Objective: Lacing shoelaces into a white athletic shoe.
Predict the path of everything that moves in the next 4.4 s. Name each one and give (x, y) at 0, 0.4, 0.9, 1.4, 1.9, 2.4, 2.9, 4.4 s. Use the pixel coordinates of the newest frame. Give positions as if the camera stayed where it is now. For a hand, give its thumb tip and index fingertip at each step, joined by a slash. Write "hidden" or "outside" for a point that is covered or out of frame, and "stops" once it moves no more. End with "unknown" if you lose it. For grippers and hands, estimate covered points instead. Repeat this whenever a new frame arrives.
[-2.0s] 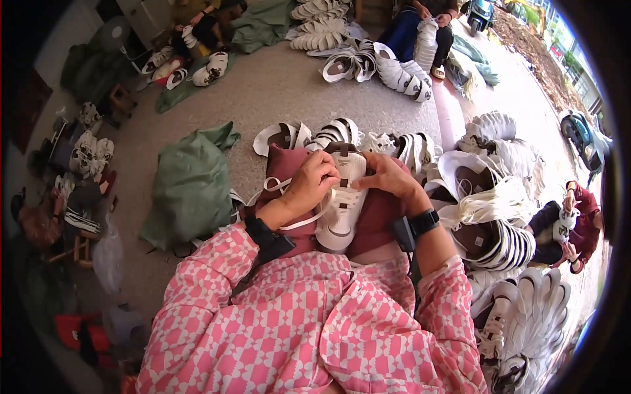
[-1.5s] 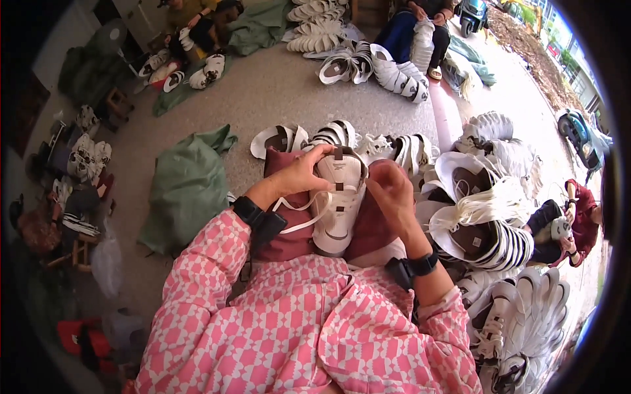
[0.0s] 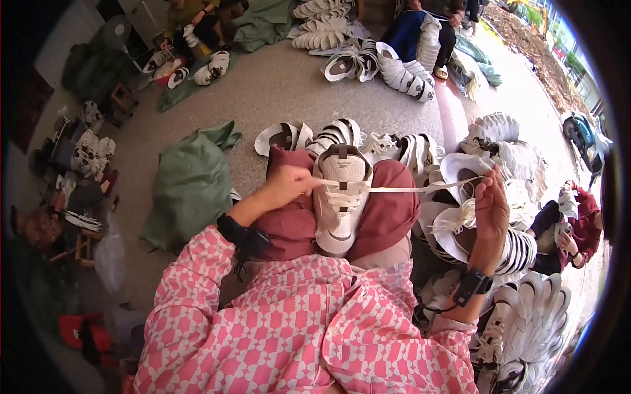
left hand: (316, 181)/(308, 192) (305, 173)/(303, 164) (333, 189)/(330, 186) (333, 189)/(332, 185) (333, 194)/(332, 190) (320, 179)/(310, 167) (329, 187)/(328, 180) (298, 183)/(292, 183)
right hand: (495, 184)/(492, 166) (520, 220)/(518, 220) (397, 194)/(395, 181) (359, 190)/(361, 183) (362, 189)/(360, 184) (373, 201)/(375, 199) (371, 179)/(367, 189) (477, 189)/(473, 183)

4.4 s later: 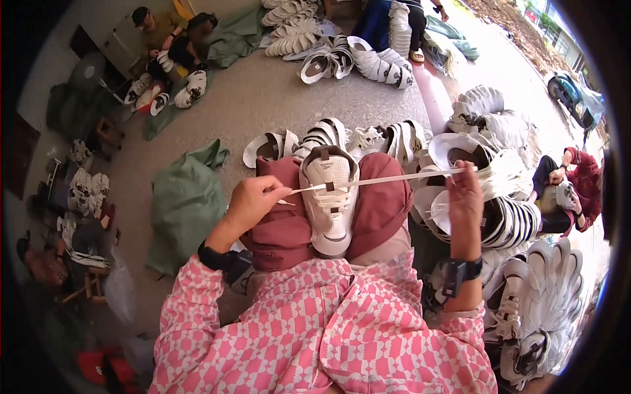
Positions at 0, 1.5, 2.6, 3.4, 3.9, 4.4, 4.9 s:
white shoelace: (340, 185) (345, 190) (328, 181) (340, 195) (337, 190) (334, 191) (329, 188)
left hand: (287, 191)/(282, 191) (342, 186)/(341, 183) (213, 91)/(215, 86) (345, 179)/(342, 170) (339, 171)/(335, 170) (322, 155)/(313, 153) (306, 207)/(302, 201)
right hand: (471, 168)/(466, 163) (362, 186)/(361, 185) (366, 185)/(349, 172) (368, 184)/(366, 184) (368, 186)/(370, 186) (368, 196)/(366, 187) (363, 187)/(372, 187)

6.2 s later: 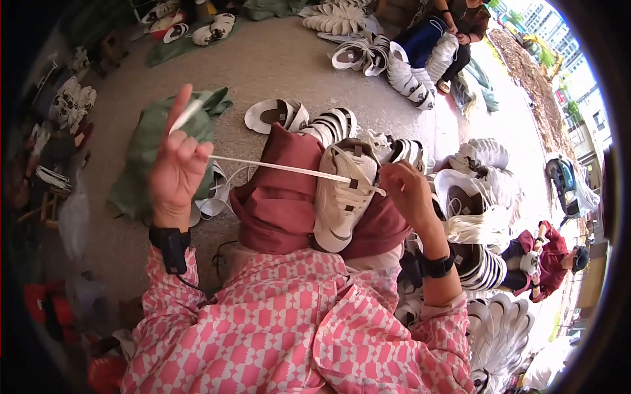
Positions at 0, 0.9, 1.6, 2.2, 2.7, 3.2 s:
white shoelace: (345, 181) (330, 184) (339, 192) (338, 192) (350, 180) (346, 177)
left hand: (166, 142)/(184, 98) (309, 165)/(309, 167) (330, 180)/(327, 182) (332, 180)/(327, 179) (316, 204)/(311, 196) (316, 192)/(321, 181)
right hand: (387, 177)/(385, 174) (351, 173)/(353, 171) (348, 182)/(347, 173) (347, 180)/(347, 176) (424, 152)/(423, 153) (416, 174)/(417, 169)

